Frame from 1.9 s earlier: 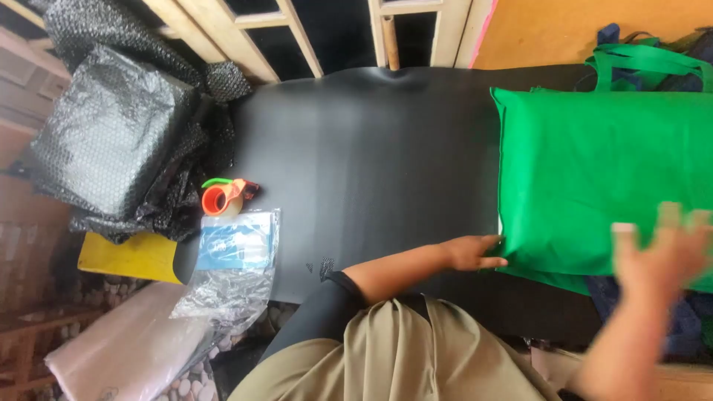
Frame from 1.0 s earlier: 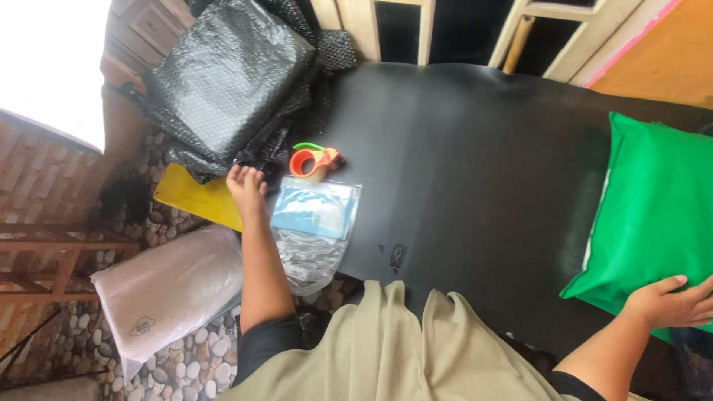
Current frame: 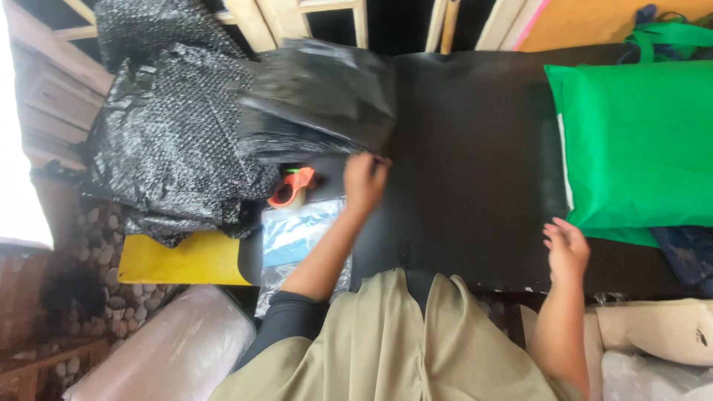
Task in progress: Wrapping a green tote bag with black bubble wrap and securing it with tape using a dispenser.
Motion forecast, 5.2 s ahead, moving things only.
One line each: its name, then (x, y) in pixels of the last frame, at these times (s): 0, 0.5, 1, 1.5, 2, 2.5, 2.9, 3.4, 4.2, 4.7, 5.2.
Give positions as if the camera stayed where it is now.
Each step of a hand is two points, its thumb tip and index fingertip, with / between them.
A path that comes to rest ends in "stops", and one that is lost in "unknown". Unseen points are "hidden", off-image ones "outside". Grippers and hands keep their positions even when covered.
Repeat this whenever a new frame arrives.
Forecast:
black bubble wrap sheet: (321, 100) (482, 144) (524, 130) (515, 186) (527, 183) (518, 183) (518, 180) (519, 178) (504, 163) (519, 160) (406, 149)
black bubble wrap sheet: (173, 139) (173, 139) (173, 139) (173, 139) (173, 139) (191, 136) (186, 113) (150, 138) stops
left hand: (387, 163)/(381, 165) (424, 248)/(423, 238) (398, 214)/(386, 207) (422, 199)/(386, 183) (412, 209)/(397, 204) (246, 172)/(216, 202) (192, 160)/(168, 179) (148, 198)/(125, 228) (419, 210)/(409, 196) (407, 203)/(396, 181) (239, 151)/(229, 139)
right hand: (552, 228)/(555, 219) (454, 217)/(474, 183) (590, 187)/(575, 172) (588, 216)/(558, 204) (604, 224)/(589, 204) (596, 222)/(580, 196) (594, 218)/(580, 193) (581, 218)/(564, 192) (587, 219)/(572, 175) (681, 179)/(660, 148) (641, 118)/(609, 111)

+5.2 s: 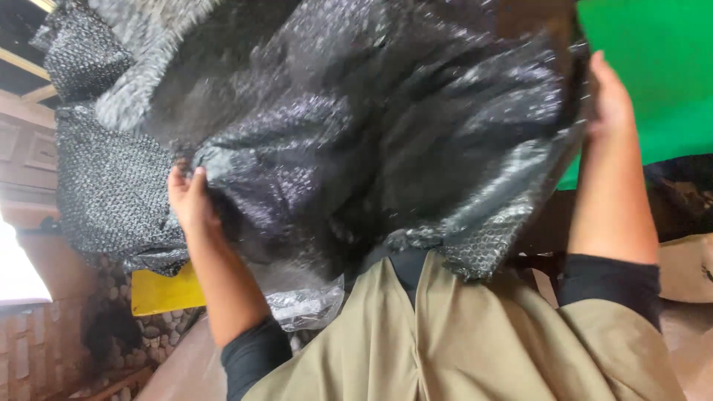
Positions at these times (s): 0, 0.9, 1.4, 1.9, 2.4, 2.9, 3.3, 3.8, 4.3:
green tote bag: (657, 72) (657, 72) (657, 72) (657, 72) (657, 72) (657, 72) (657, 72) (657, 72) outside
black bubble wrap sheet: (368, 134) (341, 174) (345, 170) (345, 178) (364, 178) (361, 174) (354, 174) (371, 150) (399, 149)
left hand: (202, 170)/(189, 161) (200, 216)/(196, 214) (243, 235)/(237, 232) (404, 236)/(406, 218) (369, 247)/(343, 220) (373, 214)/(354, 202) (407, 214)/(396, 211) (476, 214)/(463, 200) (520, 123)/(530, 134)
right hand: (595, 51)/(565, 50) (441, 246)/(431, 221) (438, 244)/(431, 218) (392, 203)/(397, 188) (519, 167)/(510, 171) (489, 198)/(535, 153) (463, 162)/(479, 133) (474, 101)/(440, 99) (553, 150)/(578, 134)

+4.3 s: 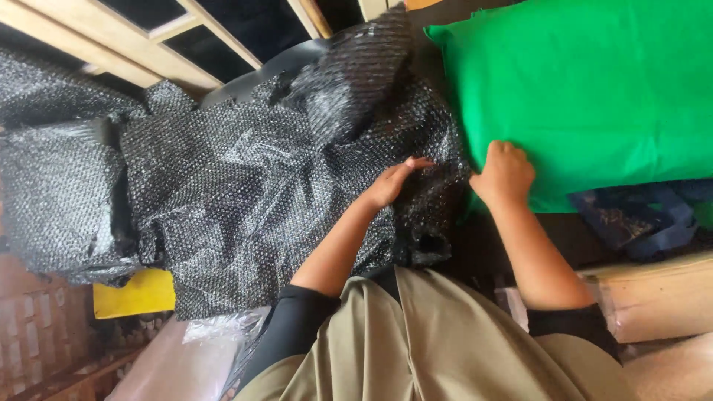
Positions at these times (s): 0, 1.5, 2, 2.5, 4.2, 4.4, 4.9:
green tote bag: (585, 95) (548, 119) (545, 113) (372, 129) (312, 177) stops
black bubble wrap sheet: (301, 178) (274, 177) (274, 177) (274, 177) (513, 163) (497, 157) (479, 138)
left hand: (413, 157)/(433, 164) (403, 174)/(393, 168) (434, 167)/(418, 152) (191, 247)/(177, 219) (197, 234)/(198, 234) stops
right hand: (470, 175)/(493, 159) (617, 98)/(645, 70) unknown

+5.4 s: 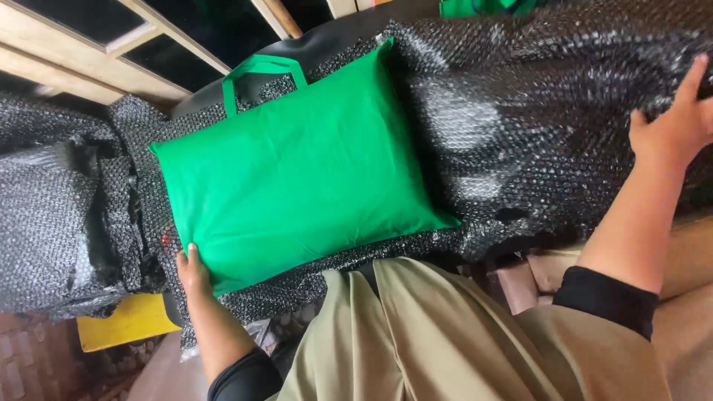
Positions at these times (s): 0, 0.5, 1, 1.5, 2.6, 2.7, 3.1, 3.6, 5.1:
green tote bag: (299, 173) (297, 170) (332, 170) (344, 163) stops
black bubble wrap sheet: (513, 139) (500, 127) (500, 127) (496, 143) (342, 281) (346, 279) (368, 265) (404, 249) (448, 158)
left hand: (187, 243)/(189, 249) (201, 234)/(190, 238) (242, 243)/(228, 239) (198, 288)/(172, 288) (221, 314)/(219, 292) (257, 301)/(250, 270) (281, 311)/(265, 255) (186, 201)/(186, 206) (246, 231)/(226, 204)
right hand: (638, 115)/(710, 50) (403, 162)/(412, 160) (457, 157)/(458, 161) (385, 192)/(397, 166) (260, 274)/(261, 256) (251, 265)/(257, 248) (268, 248)/(265, 240) (271, 252)/(268, 245) (276, 261)/(277, 248)

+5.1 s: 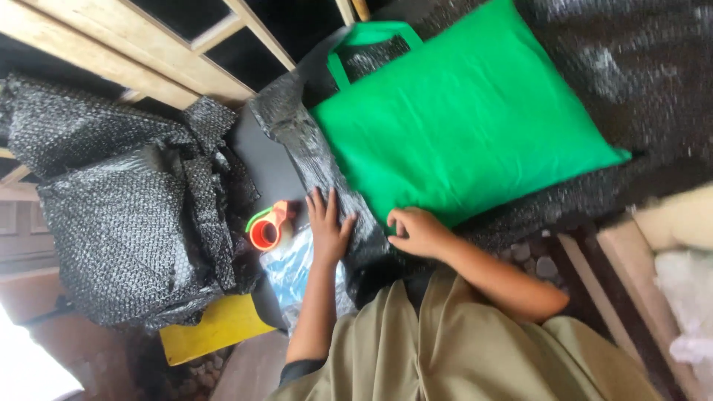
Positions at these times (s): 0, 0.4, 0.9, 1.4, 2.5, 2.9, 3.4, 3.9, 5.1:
green tote bag: (462, 120) (462, 120) (462, 120) (462, 120) (462, 120) (462, 120) (462, 120) (462, 120) (375, 28)
black bubble wrap sheet: (590, 100) (630, 136) (662, 84) (642, 64) (450, 149) (434, 158) (445, 150) (426, 149) (432, 137)
left hand: (354, 215)/(332, 188) (357, 211)/(340, 191) (369, 204)/(349, 191) (369, 205)/(348, 192) (365, 207)/(353, 218) (327, 207)/(322, 215) (335, 209)/(333, 203) (332, 212)/(316, 208) (328, 211)/(314, 212)
right hand: (391, 241)/(391, 227) (504, 168)/(505, 161) (594, 135)/(596, 128) outside (433, 271)/(420, 275) (442, 275)/(430, 273) (473, 241)/(465, 233) (577, 145)/(576, 132) (580, 140)/(584, 132)

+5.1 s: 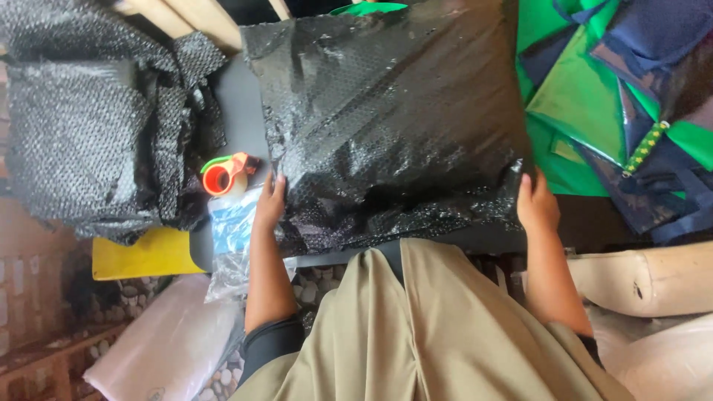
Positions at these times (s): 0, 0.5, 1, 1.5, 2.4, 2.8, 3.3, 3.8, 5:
green tote bag: (368, 9) (358, 13) (346, 17) (346, 17) hidden hidden hidden hidden hidden
orange tape dispenser: (226, 175) (222, 175) (216, 175) (341, 213) (382, 223) (380, 217) (385, 222) (384, 221) (389, 232)
left hand: (282, 173)/(271, 172) (236, 180)/(214, 177) (223, 185)/(225, 191) (325, 232)/(335, 224) (387, 257)/(384, 235) (381, 240)/(374, 234) (384, 239)/(373, 243) (394, 259)/(375, 243) (386, 274)/(379, 256)
right hand: (526, 176)/(535, 171) (535, 207)/(554, 197) (494, 201)/(505, 184) (370, 195)/(368, 162) (394, 200)/(399, 177) (398, 192)/(402, 197) (405, 202)/(413, 207) (394, 211)/(407, 206) (441, 162)/(452, 165)

